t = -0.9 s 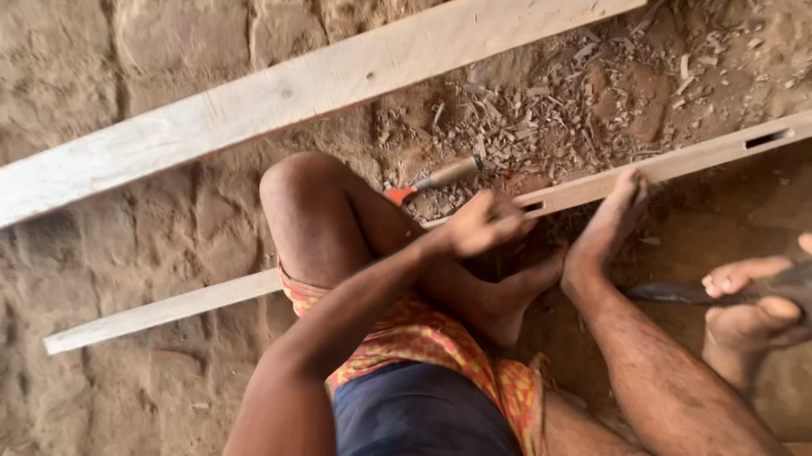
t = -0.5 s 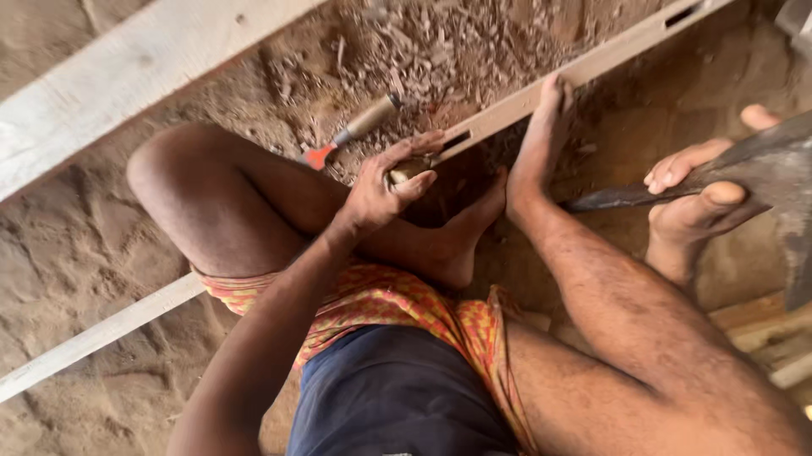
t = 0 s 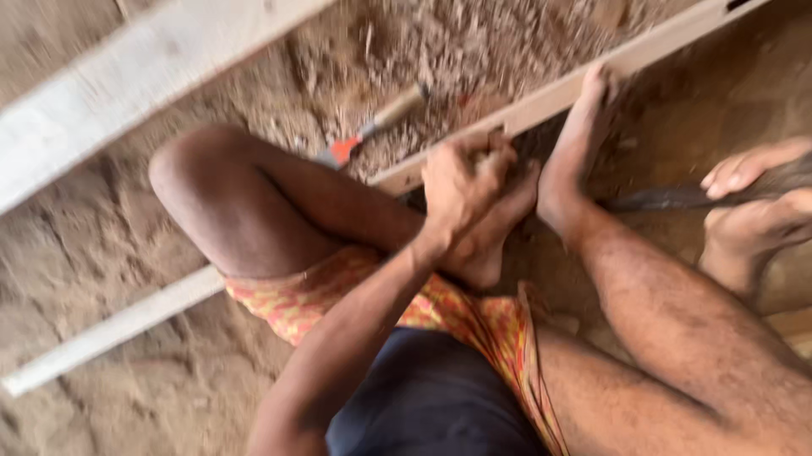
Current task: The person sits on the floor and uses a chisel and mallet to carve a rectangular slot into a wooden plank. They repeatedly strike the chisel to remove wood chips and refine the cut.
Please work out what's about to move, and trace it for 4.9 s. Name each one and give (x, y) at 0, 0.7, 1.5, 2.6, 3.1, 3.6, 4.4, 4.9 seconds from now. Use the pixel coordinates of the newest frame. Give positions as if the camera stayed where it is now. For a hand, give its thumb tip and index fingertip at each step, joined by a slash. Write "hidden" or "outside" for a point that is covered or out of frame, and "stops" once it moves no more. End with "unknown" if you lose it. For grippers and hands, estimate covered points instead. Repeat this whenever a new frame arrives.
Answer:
narrow chisel with brown wooden handle: (485, 155) (453, 132) (466, 79) (453, 154) (460, 107) (333, 112) (331, 87) (331, 87)
metal-headed mallet with long dark handle: (736, 196) (767, 202) (732, 261) (735, 218) (755, 214) (720, 239) outside outside
left hand: (473, 160)/(481, 153) (422, 149)/(410, 145) (503, 96)/(496, 125) (446, 150)/(452, 157) (410, 130)/(395, 147) (420, 60)/(392, 90) (484, 253)/(479, 172) (504, 257)/(472, 205)
right hand: (799, 228)/(808, 133) outside/(796, 178) outside/(773, 289) outside/(753, 228) outside/(770, 214) outside/(754, 261) (752, 177)/(765, 171) (618, 114)/(636, 90)

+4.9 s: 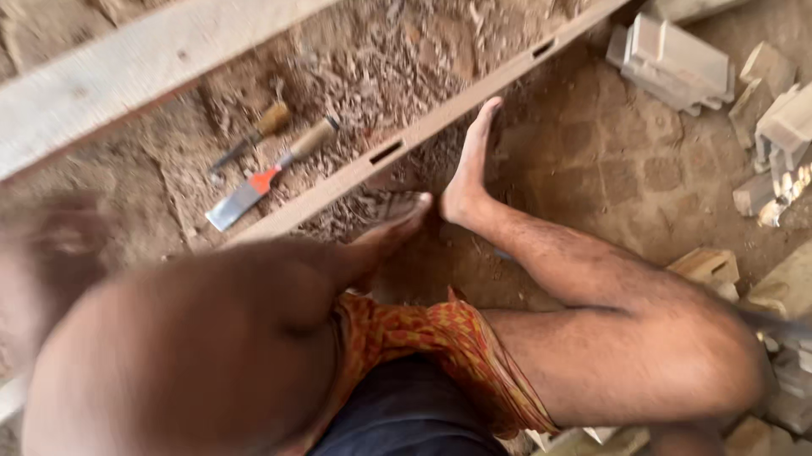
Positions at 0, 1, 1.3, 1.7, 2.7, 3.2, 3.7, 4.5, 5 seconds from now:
long narrow plank with slots: (387, 149) (382, 164) (389, 165) (391, 172) outside outside hidden (367, 172) (319, 223)
metal-headed mallet with long dark handle: (780, 326) hidden hidden hidden hidden hidden hidden (571, 308) (571, 308)
left hand: (421, 250)/(388, 222) (290, 273)/(284, 256) (261, 302)/(227, 288) (258, 290)/(216, 303) unknown
right hand: (480, 125)/(490, 113) (439, 148)/(414, 118) (456, 141)/(426, 117) (460, 138)/(426, 120) outside unknown

